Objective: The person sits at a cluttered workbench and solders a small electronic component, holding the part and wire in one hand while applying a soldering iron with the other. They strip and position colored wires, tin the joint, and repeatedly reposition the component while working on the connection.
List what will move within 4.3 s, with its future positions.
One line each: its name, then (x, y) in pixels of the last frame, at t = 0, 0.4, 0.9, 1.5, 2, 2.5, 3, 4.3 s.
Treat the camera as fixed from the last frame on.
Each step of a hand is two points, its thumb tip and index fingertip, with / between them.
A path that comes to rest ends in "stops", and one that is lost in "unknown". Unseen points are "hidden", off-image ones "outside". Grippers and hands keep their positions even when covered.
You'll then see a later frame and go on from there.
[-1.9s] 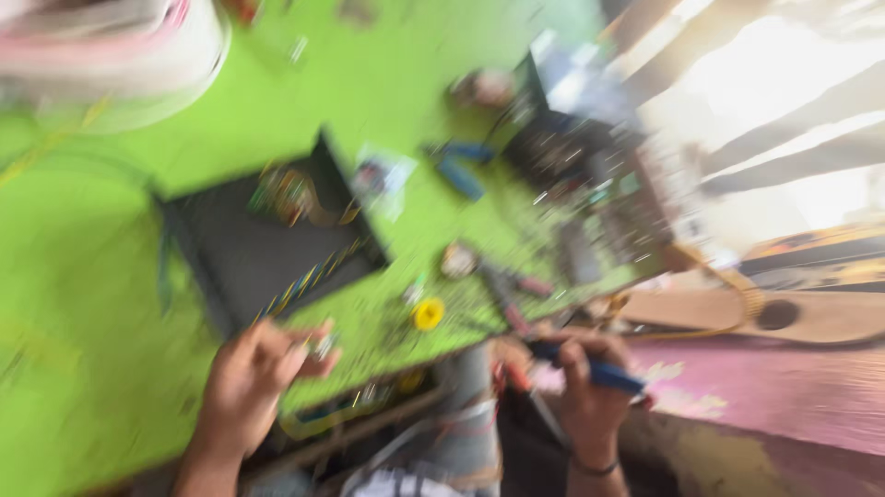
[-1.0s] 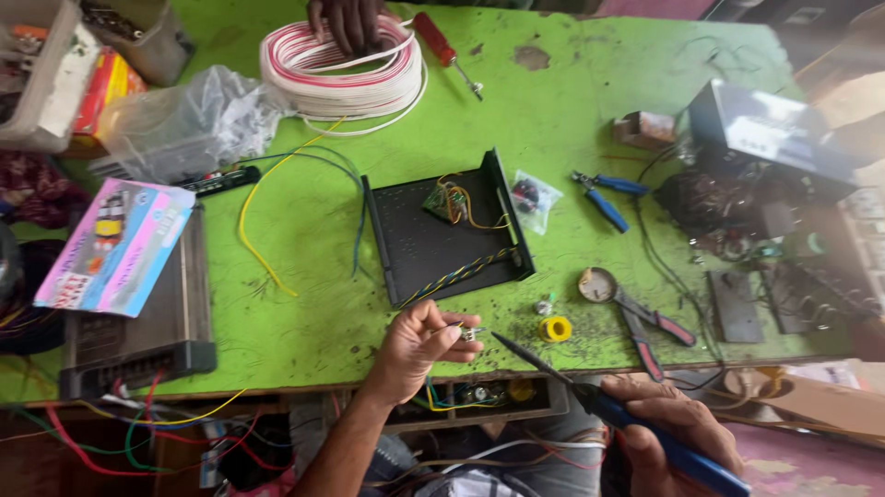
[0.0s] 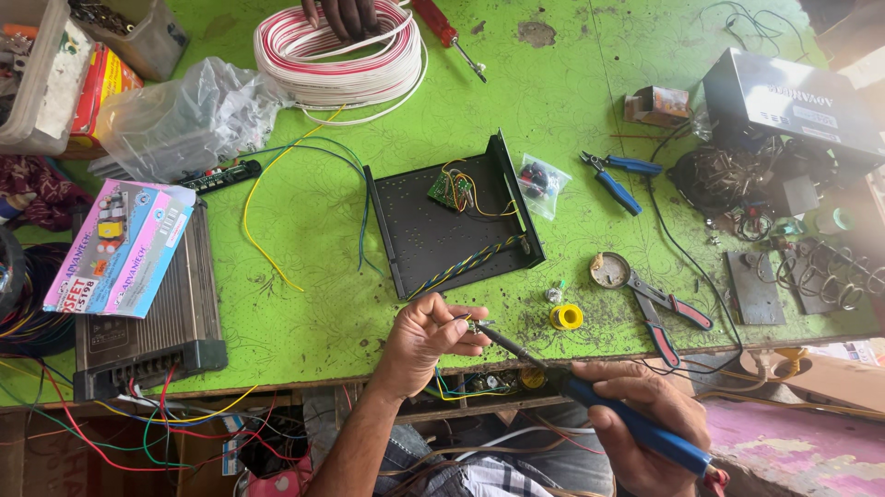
blue-handled soldering iron: (588, 395) (576, 386) (570, 382) (548, 300) (543, 293) (545, 292) (539, 293) (628, 370)
left hand: (461, 320)/(449, 328) (458, 318)/(446, 324) (454, 314)/(443, 321) (452, 315)/(440, 321) (453, 316)/(447, 323) (459, 345)/(447, 355) (453, 344)/(438, 348) (451, 339)/(436, 344)
right hand: (589, 406)/(599, 385) (581, 397)/(590, 381) (579, 396)/(589, 381) (500, 351)/(501, 324) (500, 344)/(490, 325) (497, 338)/(493, 322) (496, 341)/(487, 323) (637, 402)/(640, 380)

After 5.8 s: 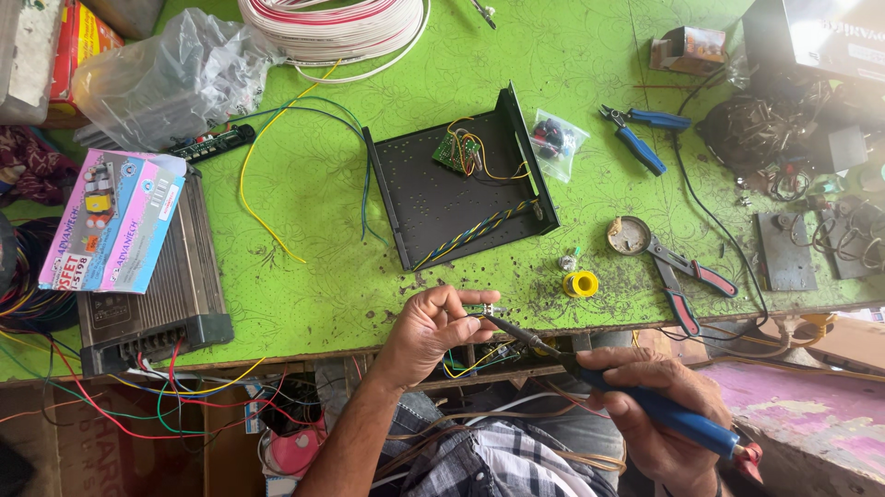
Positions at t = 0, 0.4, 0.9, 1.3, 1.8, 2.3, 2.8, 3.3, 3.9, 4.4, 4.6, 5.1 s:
blue-handled soldering iron: (608, 380) (608, 378) (608, 383) (567, 300) (556, 310) (584, 310) (772, 387) (746, 350) (738, 347) (725, 449) (695, 448) (673, 441)
small potentiometer with colored wires: (487, 311) (486, 311) (488, 311) (505, 326) (512, 341) (508, 340) (504, 340) (512, 342) (513, 340) (520, 353) (514, 358) (510, 356)
left hand: (474, 319)/(457, 327) (471, 319)/(455, 327) (474, 319)/(457, 327) (501, 334)/(490, 325) (515, 363)/(514, 348) (490, 346)/(480, 348) (489, 348)/(482, 349) (498, 351)/(491, 352) (497, 349)/(490, 352) (503, 360)/(493, 361) (502, 365)/(491, 366) (498, 371)/(485, 371)
right hand: (608, 392)/(612, 376) (617, 397)/(617, 380) (616, 398)/(617, 380) (531, 355)/(520, 326) (524, 367)/(521, 345) (554, 358)/(557, 334) (846, 421)/(836, 402) (786, 352)/(787, 353) (777, 348)/(778, 349) outside/(826, 458) (757, 491)/(748, 453) (728, 466)/(725, 442)

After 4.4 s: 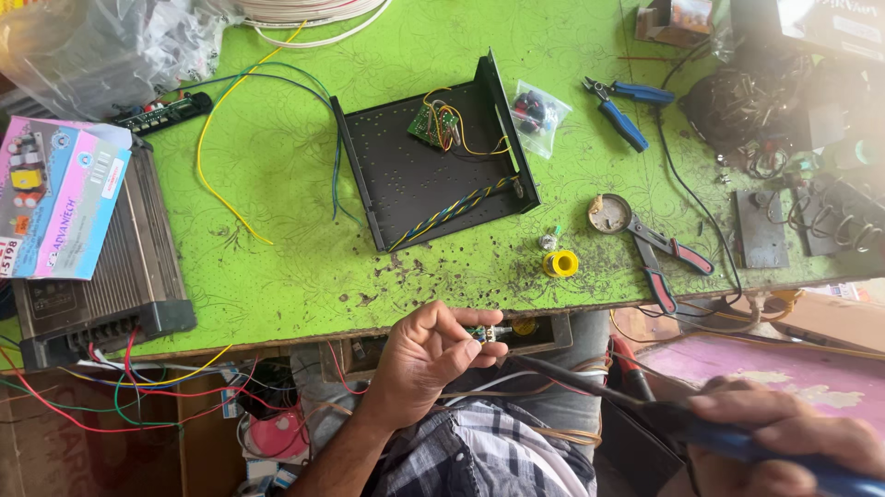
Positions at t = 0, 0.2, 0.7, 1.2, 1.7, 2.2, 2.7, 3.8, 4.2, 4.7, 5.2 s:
blue-handled soldering iron: (684, 424) (655, 427) (631, 421) (631, 421) (637, 422) (634, 420) (645, 421) (599, 294) (630, 276) (566, 248) (564, 248)
small potentiometer with colored wires: (488, 334) (483, 339) (478, 337) (478, 338) (478, 339) (478, 339) (477, 342) (512, 354) (537, 344) (494, 288) (491, 277)
left hand: (472, 341)/(461, 342) (470, 347)/(459, 348) (466, 352)/(453, 353) (467, 348)/(454, 351) (467, 348)/(455, 352) (468, 351)/(455, 352) (465, 351)/(455, 353) (466, 361)/(465, 341) (397, 372)/(368, 365) outside/(191, 449) (457, 313)/(453, 294)
right hand: (798, 479)/(779, 430) (712, 466)/(705, 428) (685, 443)/(684, 418) (691, 446)/(690, 418) (698, 443)/(693, 421) (691, 438)/(685, 425) (736, 460)/(721, 414) (532, 371)/(530, 351) (555, 351)/(559, 338) (518, 300)/(506, 289) (509, 301)/(504, 281)

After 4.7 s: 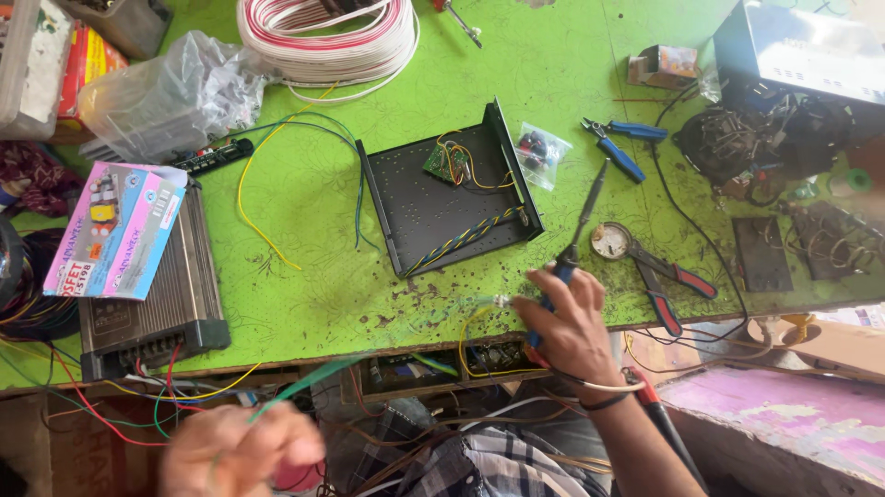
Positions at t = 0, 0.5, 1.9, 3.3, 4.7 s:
blue-handled soldering iron: (566, 265) (563, 265) (864, 257) stops
red and black wire stripper: (658, 277) (658, 277) (658, 277) (507, 372) (518, 323)
left hand: (209, 491)/(239, 431) (468, 325)/(464, 308) (461, 328)/(446, 335) (488, 367)/(484, 361) (477, 336)/(467, 346)
right hand: (525, 317)/(514, 306) (517, 317)/(511, 298) (713, 301)/(738, 277) (505, 390)/(507, 355) (497, 326)/(498, 305)

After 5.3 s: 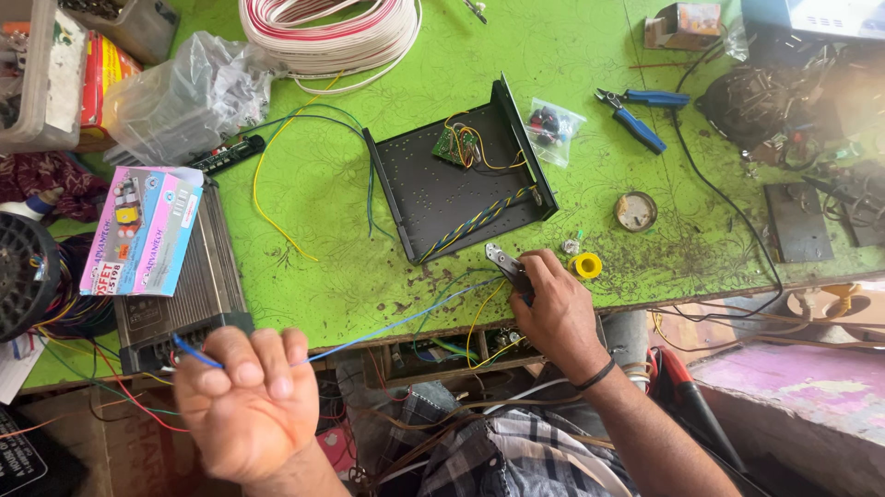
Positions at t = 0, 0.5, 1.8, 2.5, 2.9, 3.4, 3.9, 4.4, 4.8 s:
small potentiometer with colored wires: (506, 280) (530, 268) (530, 269) (513, 267) (509, 272) (502, 273) (515, 252) stops
red and black wire stripper: (514, 273) (542, 347) (562, 333) (521, 265) (512, 266) (508, 265) (555, 311) (536, 332) (528, 338)
left hand: (215, 413)/(222, 370) (505, 322)/(507, 322) (481, 334)/(487, 333) (419, 334)/(394, 333) (448, 331)/(448, 317) (260, 348)/(268, 331) (521, 329)/(524, 312) (515, 340)/(517, 324) (509, 343)/(511, 330)
right hand: (514, 294)/(521, 263) (530, 366)/(536, 337) (538, 365)/(535, 352) (514, 280)/(528, 260) (512, 281)/(522, 261) (513, 283)/(515, 253) (558, 341)/(559, 326) (527, 364)/(532, 324) (526, 369)/(531, 336)

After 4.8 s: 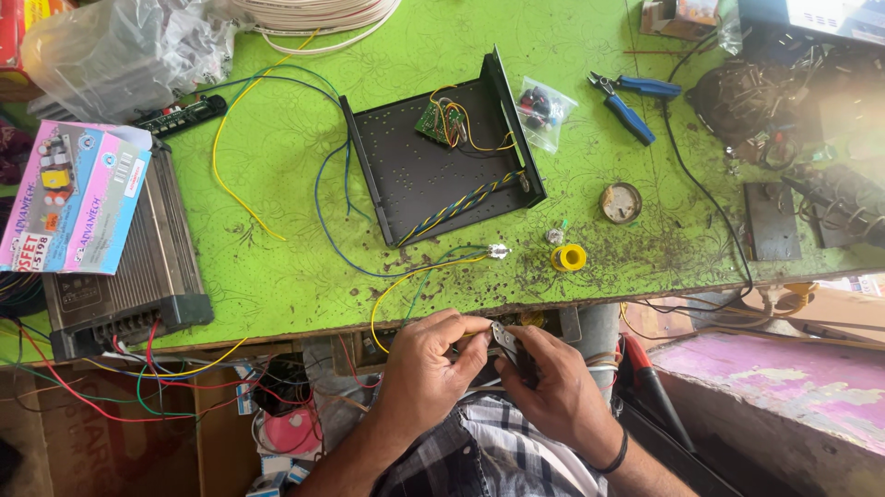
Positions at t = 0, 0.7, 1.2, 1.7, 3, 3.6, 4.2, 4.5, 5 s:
red and black wire stripper: (514, 352) (505, 356) (651, 261) (662, 247) stops
small round flux tin: (619, 202) (619, 202) (619, 202) (619, 202) (497, 312) (492, 312) (493, 311) (619, 206) (603, 187)
left hand: (485, 341)/(487, 327) (482, 333)/(481, 329) (468, 318)/(466, 311) (471, 327)/(467, 314) (462, 318)/(457, 316) (460, 314)/(454, 313) (458, 313)/(455, 312) (456, 318)/(453, 312) (475, 291)/(471, 291)
right hand: (500, 367)/(506, 332) (497, 380)/(500, 367) (631, 265)/(666, 244) (611, 230)/(665, 182) (486, 337)/(513, 289) (485, 335)/(506, 291) (486, 337)/(507, 286) (588, 232)/(634, 193) (502, 263)/(501, 240)

